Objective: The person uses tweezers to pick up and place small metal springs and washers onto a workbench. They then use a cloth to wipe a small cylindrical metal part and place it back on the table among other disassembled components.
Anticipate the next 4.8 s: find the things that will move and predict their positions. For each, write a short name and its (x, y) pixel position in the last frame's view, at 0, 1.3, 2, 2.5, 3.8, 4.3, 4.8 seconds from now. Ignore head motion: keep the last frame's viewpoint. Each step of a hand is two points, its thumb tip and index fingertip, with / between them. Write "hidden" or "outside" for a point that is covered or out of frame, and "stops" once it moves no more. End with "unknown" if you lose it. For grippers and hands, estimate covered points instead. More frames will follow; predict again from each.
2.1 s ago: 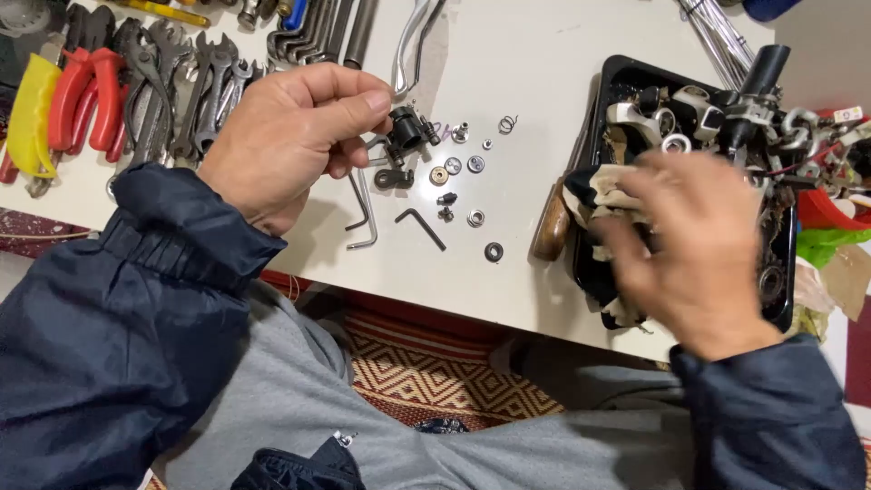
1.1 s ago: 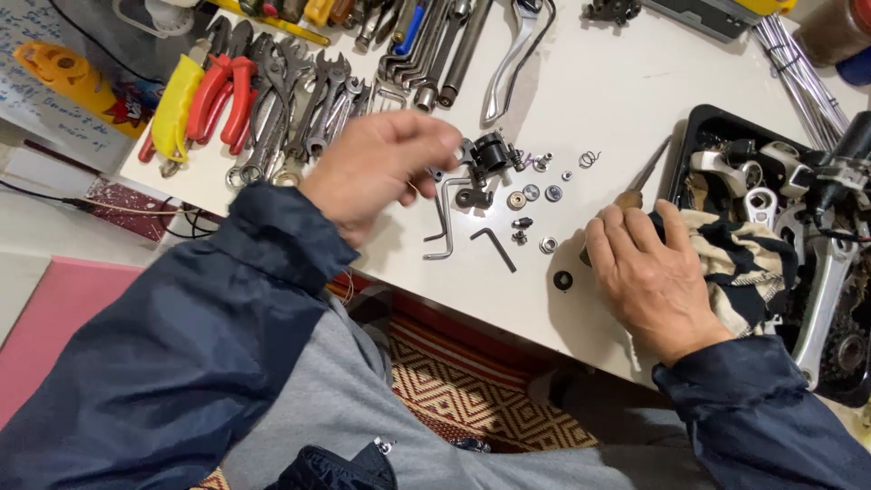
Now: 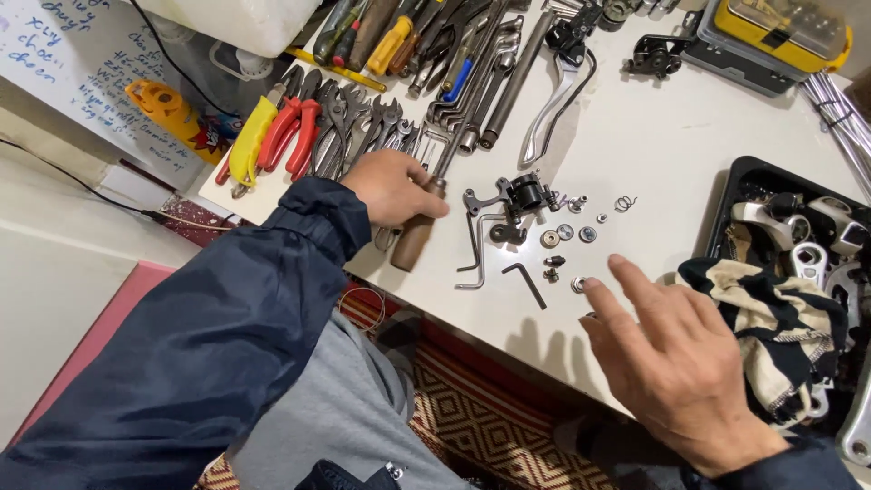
wooden-handled screwdriver: (435, 188) (426, 173) stops
left hand: (448, 209)/(430, 201) (430, 188)/(407, 172) (510, 175)/(477, 207) (489, 253)/(493, 264) (500, 227)/(490, 222) (514, 213)/(511, 193) (527, 214)/(529, 180)
right hand: (580, 319)/(590, 283) (606, 311)/(620, 281) (612, 310)/(653, 333) (623, 305)/(628, 300) (619, 289)/(623, 287) (630, 242)/(625, 240) (616, 227)/(609, 224)

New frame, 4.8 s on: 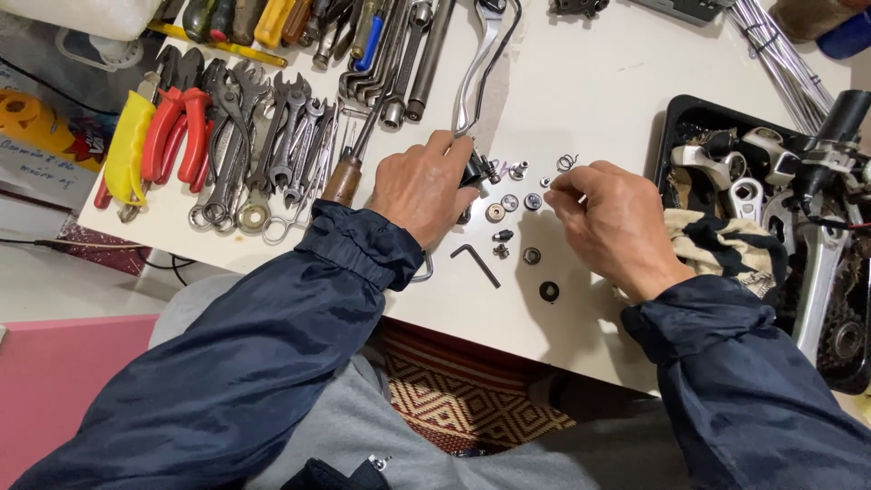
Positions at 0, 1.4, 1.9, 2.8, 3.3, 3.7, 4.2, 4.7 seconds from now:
black and silver brake caliper: (475, 169) (439, 176) stops
left hand: (467, 190)/(463, 152) (353, 83)/(359, 57) (264, 14)/(269, 15) (308, 155)/(308, 158) (320, 152)/(310, 154) (314, 151)/(319, 146) (327, 146)/(324, 151) (328, 134)/(328, 146)
right hand: (560, 193)/(552, 191) (485, 124)/(487, 118) (371, 207)/(383, 213) (435, 302)/(433, 281) (447, 323)/(447, 302) stops

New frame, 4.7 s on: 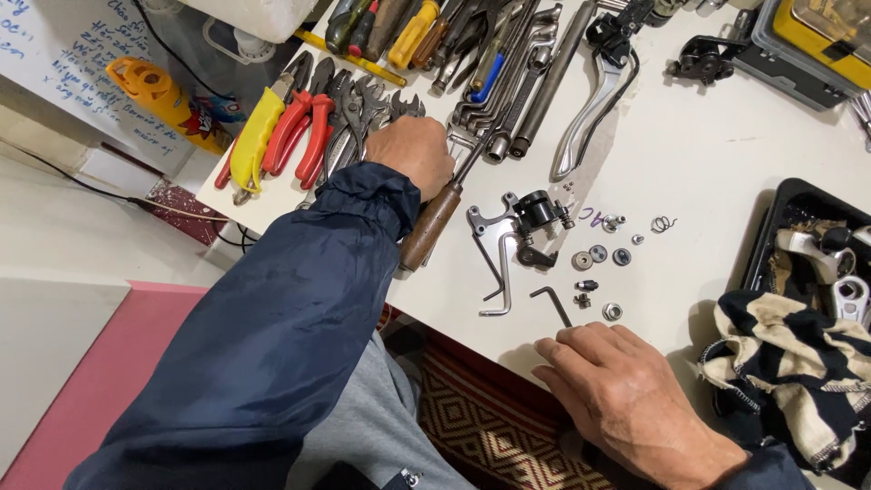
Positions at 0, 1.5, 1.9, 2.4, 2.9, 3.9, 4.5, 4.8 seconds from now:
black tweezers: hidden (572, 200) (630, 230) (669, 225) (674, 265) (631, 192) (619, 193) (618, 194)
left hand: (436, 157)/(431, 167) (585, 144)/(574, 162) (627, 180)/(617, 205) (655, 179)/(638, 181) (666, 200)/(665, 194) (627, 129)/(618, 139) (637, 145)/(627, 149) (637, 147)/(626, 153)
right hand: (540, 371)/(541, 350) (594, 303)/(625, 243) (616, 287)/(636, 256) (688, 286)/(681, 237) (660, 278)/(667, 246) (649, 195)/(642, 184) (643, 198)/(630, 187) (642, 196)/(630, 188)

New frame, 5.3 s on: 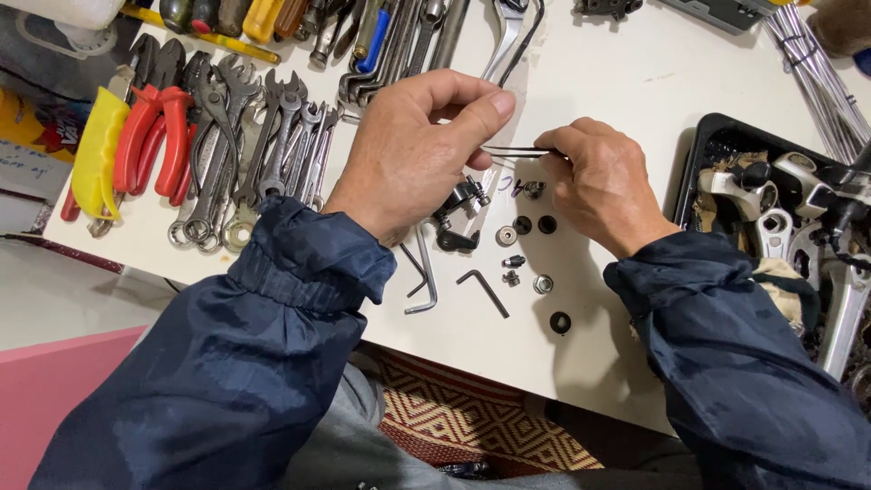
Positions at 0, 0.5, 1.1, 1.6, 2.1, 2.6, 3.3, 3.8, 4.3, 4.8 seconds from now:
black tweezers: (529, 151) (530, 157) (528, 160) (528, 156) (527, 159) (536, 156) (591, 196) (580, 200) stops
left hand: (508, 102)/(509, 104) (509, 104)/(509, 107) (510, 110)/(510, 113) (513, 110)/(513, 116) (518, 114)/(514, 119) (520, 119)/(519, 124) (529, 135)/(527, 136) (529, 140)/(524, 144) (525, 140)/(520, 149) (522, 134)/(521, 138)
right hand: (558, 155)/(541, 145) (559, 163)/(543, 151) (550, 162)/(540, 152) (552, 163)/(541, 149) (552, 165)/(538, 154) (559, 163)/(548, 150) (621, 203)/(613, 191) (607, 205)/(601, 194) (614, 210)/(605, 196) (611, 211)/(605, 202)

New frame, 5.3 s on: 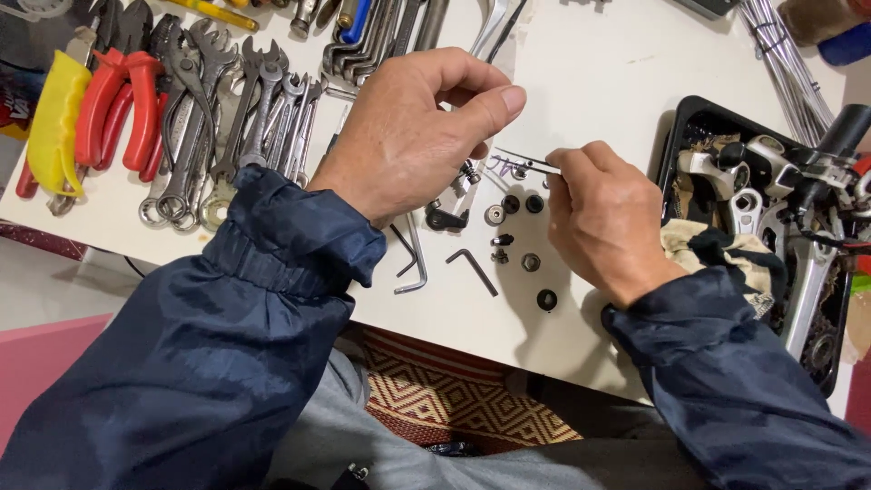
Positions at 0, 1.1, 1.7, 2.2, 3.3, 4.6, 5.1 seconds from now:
black tweezers: (536, 165) (512, 147) (507, 150) stops
right hand: (563, 168)/(552, 159) (532, 152)/(531, 158) (528, 151)/(529, 164) (529, 153)/(527, 161) (528, 160)/(532, 170) (520, 155)/(520, 159) (521, 156)/(517, 158)

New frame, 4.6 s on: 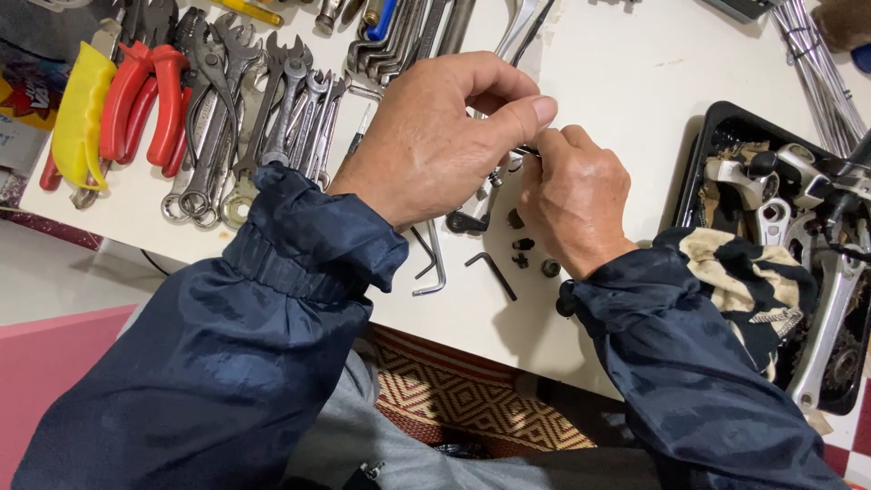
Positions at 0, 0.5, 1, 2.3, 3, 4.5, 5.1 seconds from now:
black tweezers: (527, 150) (528, 150) (546, 154) (595, 184) (605, 182) (583, 131) (555, 100)
left hand: (545, 108)/(542, 106) (547, 107)/(541, 110) (548, 109)/(544, 107) (551, 121)/(540, 128) (551, 121)/(539, 131) (542, 110)/(538, 106) (526, 98)/(519, 102)
right hand: (546, 158)/(545, 162) (546, 159)/(542, 161) (565, 157)/(557, 157) (620, 192)/(613, 186) (631, 190)/(626, 180) (607, 144)/(599, 140) (576, 111)/(569, 102)

